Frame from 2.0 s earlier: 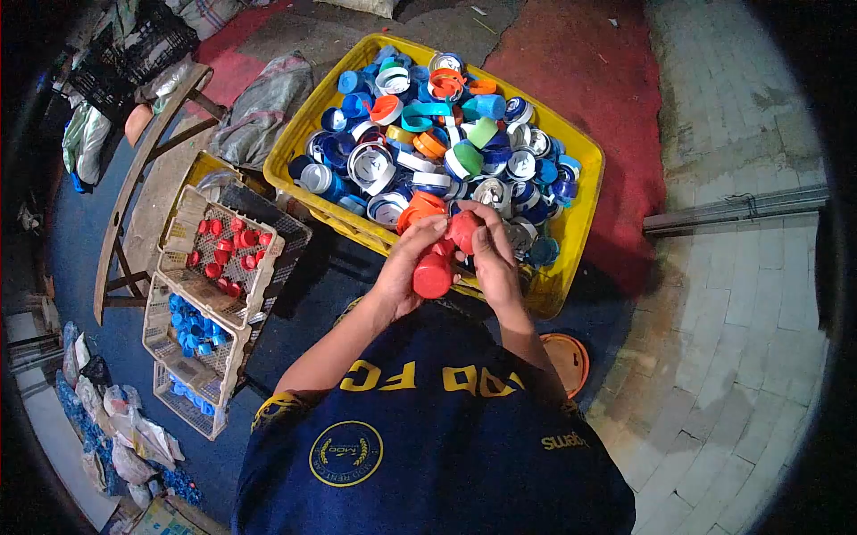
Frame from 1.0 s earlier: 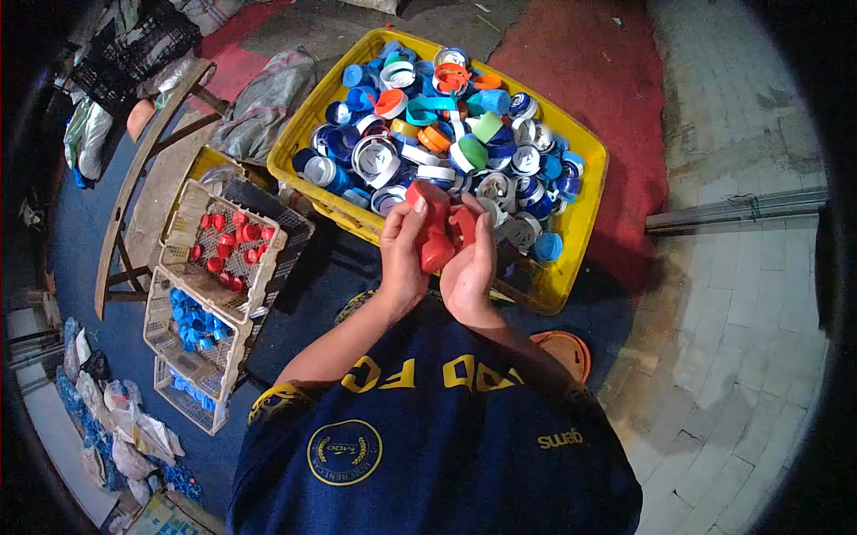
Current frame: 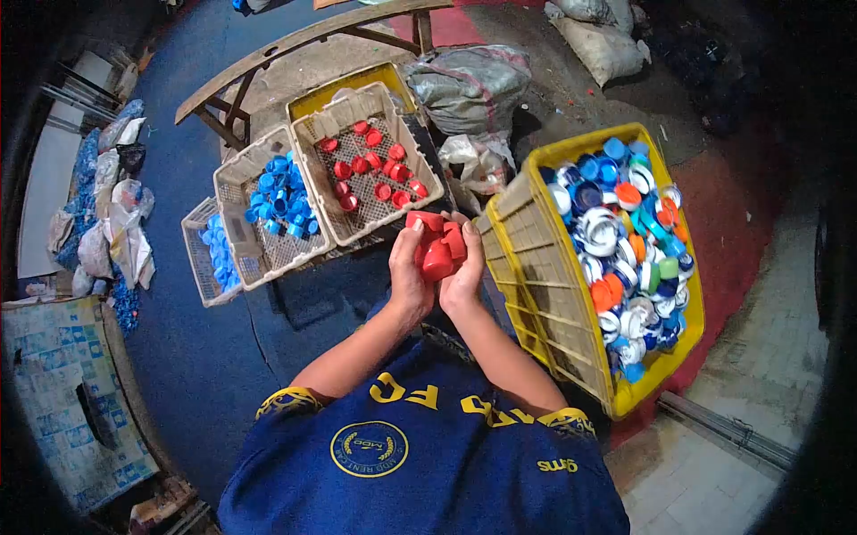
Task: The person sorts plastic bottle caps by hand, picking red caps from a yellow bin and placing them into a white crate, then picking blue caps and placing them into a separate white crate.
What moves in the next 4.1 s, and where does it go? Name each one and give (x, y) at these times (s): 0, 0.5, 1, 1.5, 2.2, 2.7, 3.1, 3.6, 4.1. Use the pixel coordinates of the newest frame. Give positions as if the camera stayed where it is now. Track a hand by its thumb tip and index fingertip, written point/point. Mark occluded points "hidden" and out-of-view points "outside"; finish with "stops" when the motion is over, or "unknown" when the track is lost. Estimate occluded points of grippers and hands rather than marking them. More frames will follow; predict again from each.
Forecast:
handful of red bottle caps: (437, 245) (392, 182) (397, 175) stops
left hand: (413, 227)/(427, 220) (331, 152)/(348, 144) (336, 165)/(356, 167) (419, 191)/(430, 197) (555, 304)/(560, 314) (562, 302)/(567, 311) (568, 293)/(570, 300) (581, 296)/(580, 300) (578, 302)/(580, 305)
right hand: (469, 227)/(455, 215) (389, 144)/(377, 142) (390, 163)/(385, 169) (513, 270)/(511, 263) (644, 380)/(658, 373) (627, 355)/(641, 349) (635, 361)/(639, 364) (635, 359)/(639, 362) (631, 359)/(642, 350)

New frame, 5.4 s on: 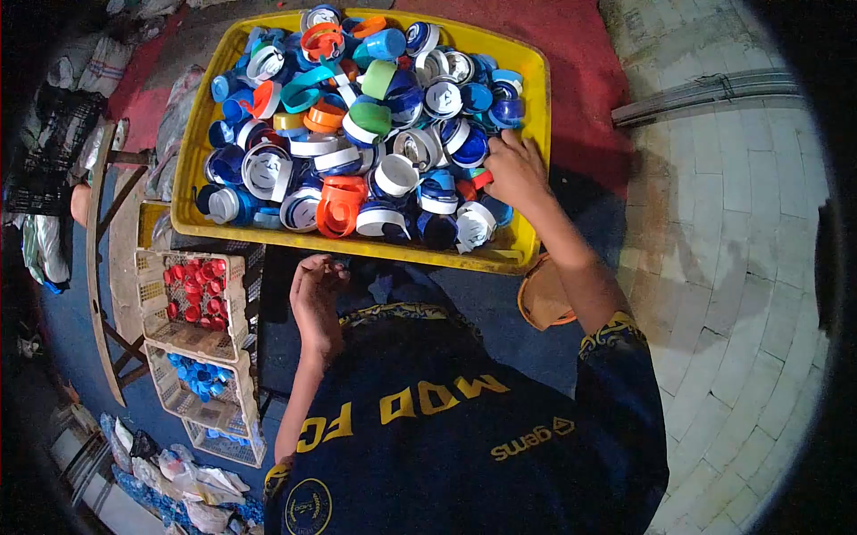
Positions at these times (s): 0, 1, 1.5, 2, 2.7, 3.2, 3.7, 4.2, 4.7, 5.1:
red flip-top cap: (482, 179) (419, 229) (335, 249) (297, 238) (273, 239) (259, 228) (296, 214) (303, 188) (315, 193) (320, 202)
red round cap: hidden hidden hidden hidden hidden (473, 151) (448, 147) (372, 164) (353, 169) (348, 175)
wide sky-blue lid: hidden (448, 194) (454, 204) (494, 170) (487, 176) (487, 176) hidden hidden hidden hidden
left hand: (315, 265)/(324, 260) (425, 256)/(406, 202) (367, 264)/(330, 226) (331, 251)/(294, 213) (305, 255)/(268, 215) (287, 247)/(256, 205) (333, 235)/(299, 196) (346, 202)/(304, 174) (350, 208)/(308, 174) (343, 219)/(305, 169)
right hand: (493, 179)/(493, 171) (428, 248)/(437, 245) (470, 216)/(481, 223) (487, 149)/(480, 144) (465, 145)/(477, 128) (476, 138)/(478, 124) (470, 127)/(453, 126) (374, 174)/(379, 134) (347, 192)/(390, 118) (351, 184)/(371, 139)

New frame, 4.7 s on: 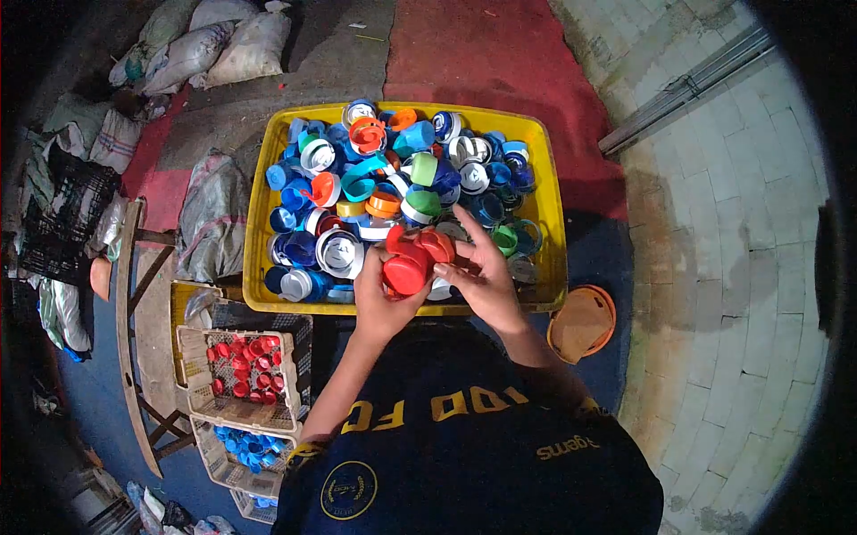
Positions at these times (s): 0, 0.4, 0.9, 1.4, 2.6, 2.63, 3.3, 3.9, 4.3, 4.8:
red flip-top cap: (406, 269) (409, 275) (383, 285) (398, 276) (342, 311) (340, 311) (320, 327) (307, 317) (307, 313) (296, 311)
red round cap: (435, 247) (429, 252) (413, 259) (417, 255) (360, 286) (358, 287) (342, 304) (329, 296) (325, 288) (311, 282)
red screw cap: hidden hidden hidden hidden hidden hidden hidden (317, 198) (317, 198) (331, 214)
left hand: (434, 277)/(399, 254) (426, 287)/(397, 250) (415, 284)/(370, 267) (425, 286)/(387, 252) (325, 294)/(345, 270) (323, 296)/(343, 272) (298, 317)/(321, 290) (285, 307)/(309, 282) (283, 303)/(306, 278) (271, 302)/(290, 276)
right hand: (436, 265)/(456, 206) (434, 259)/(440, 222) (437, 259)/(435, 236) (404, 264)/(401, 229) (334, 293)/(358, 234) (337, 289)/(359, 236) (309, 207)/(300, 172) (422, 219)/(423, 183) (347, 209)/(339, 192) (339, 228)/(343, 216)

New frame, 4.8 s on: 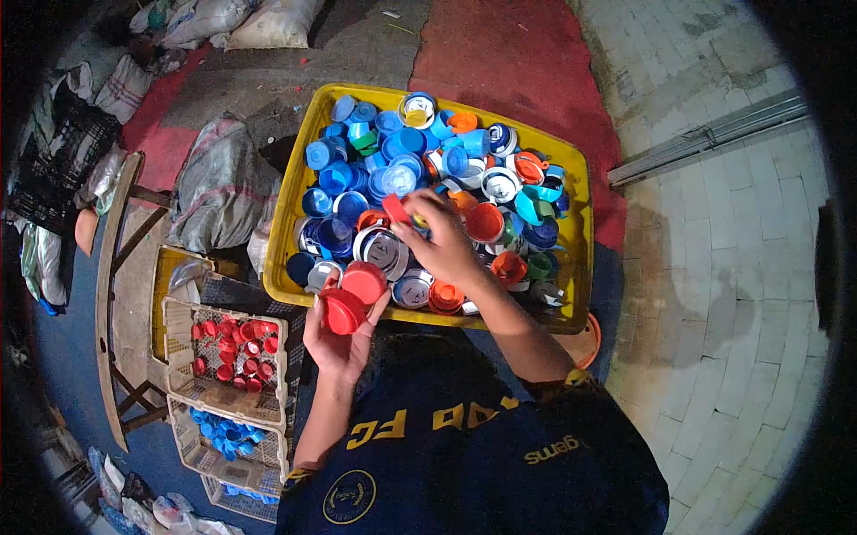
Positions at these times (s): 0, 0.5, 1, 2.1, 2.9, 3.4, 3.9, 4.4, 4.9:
red flip-top cap: (341, 312) (361, 290) (343, 290) (320, 294) (323, 286) stops
red round cap: (363, 282) (380, 262) (357, 266) (338, 270) (340, 265) (344, 261) (342, 260) (344, 261) (338, 258)
red screw cap: (396, 210) (391, 300) (365, 328) (340, 331) (340, 324) stops
left hand: (313, 299)/(336, 271) (335, 276)/(370, 254) (311, 279)/(346, 258) (292, 280)/(322, 266) (293, 272)/(326, 256) (297, 269)/(326, 255) stops
right hand: (399, 226)/(405, 214) (405, 327)/(408, 307) (386, 355)/(375, 314) (371, 187)/(371, 175) (486, 190)/(495, 174) (451, 211)/(426, 206) (510, 225)/(479, 219) (421, 197)/(406, 186) (469, 210)/(445, 187)

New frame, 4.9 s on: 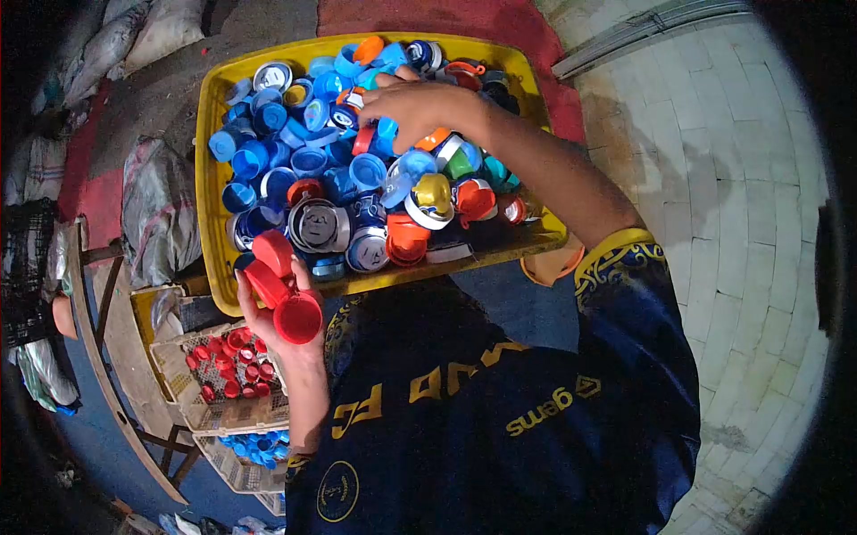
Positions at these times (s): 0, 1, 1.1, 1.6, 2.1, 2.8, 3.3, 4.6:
red flip-top cap: (265, 282) (267, 287) (267, 287) (271, 286) (286, 295) (305, 448) (240, 450) hidden
red round cap: (273, 253) (277, 256) (275, 255) (278, 253) (289, 262) (276, 436) (225, 440) hidden
red screw cap: (299, 317) (304, 320) (305, 318) (310, 316) (334, 316) (335, 438) (254, 442) hidden
red bottle cap: (364, 140) (350, 148) (354, 147) (359, 117) (354, 242) (298, 416) (234, 425) hidden
left hand: (234, 279)/(265, 250) (230, 285)/(258, 256) (230, 285)/(258, 256) (235, 287)/(264, 254) (250, 297)/(270, 257) (288, 465)/(274, 435) (226, 463)/(216, 439) (216, 397)/(217, 388)
right hand: (404, 145)/(370, 129) (353, 152)/(343, 146) (361, 151)/(351, 146) (365, 117)/(355, 88) (366, 234)/(340, 223) (289, 414)/(264, 407) (219, 417)/(219, 420) (239, 187)/(225, 178)

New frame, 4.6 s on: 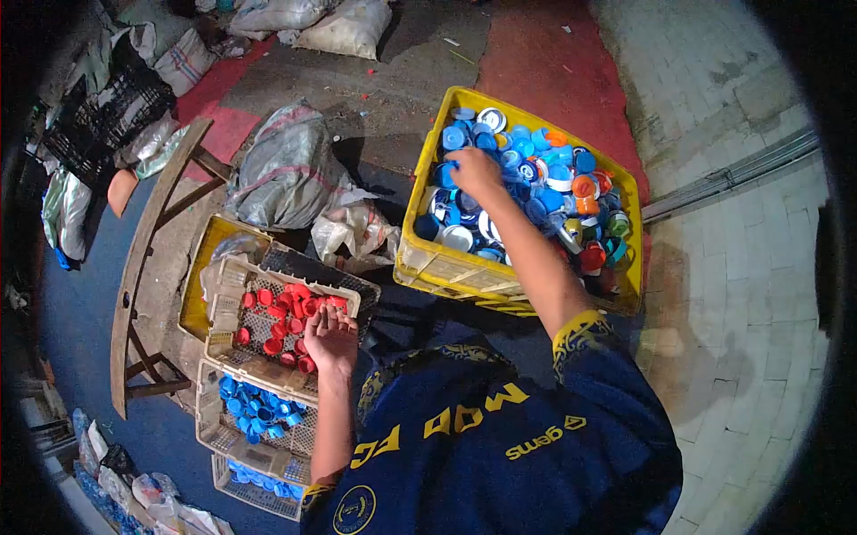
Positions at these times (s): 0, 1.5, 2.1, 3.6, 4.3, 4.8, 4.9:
blue bottle cap: (447, 174) (440, 230) (443, 213) (429, 224) (420, 222) (425, 213) (430, 212)
light blue flip-top cap: hidden (473, 161) (477, 197) (464, 224) (454, 219) (461, 211) (465, 212)
blue plastic cap: hidden hidden hidden (469, 157) (456, 141) (491, 144) (484, 166)
left hand: (314, 314)/(322, 306) (417, 211)/(439, 210) (422, 195)/(446, 178) (421, 208)/(441, 193) (411, 205)/(429, 189) (419, 199)/(437, 183) (424, 199)/(443, 184)
right hand: (457, 169)/(447, 158) (477, 155)/(474, 146) (482, 222)/(489, 188) (500, 189)/(491, 176) (454, 150)/(454, 123) (483, 155)/(488, 134) (491, 181)/(486, 156)

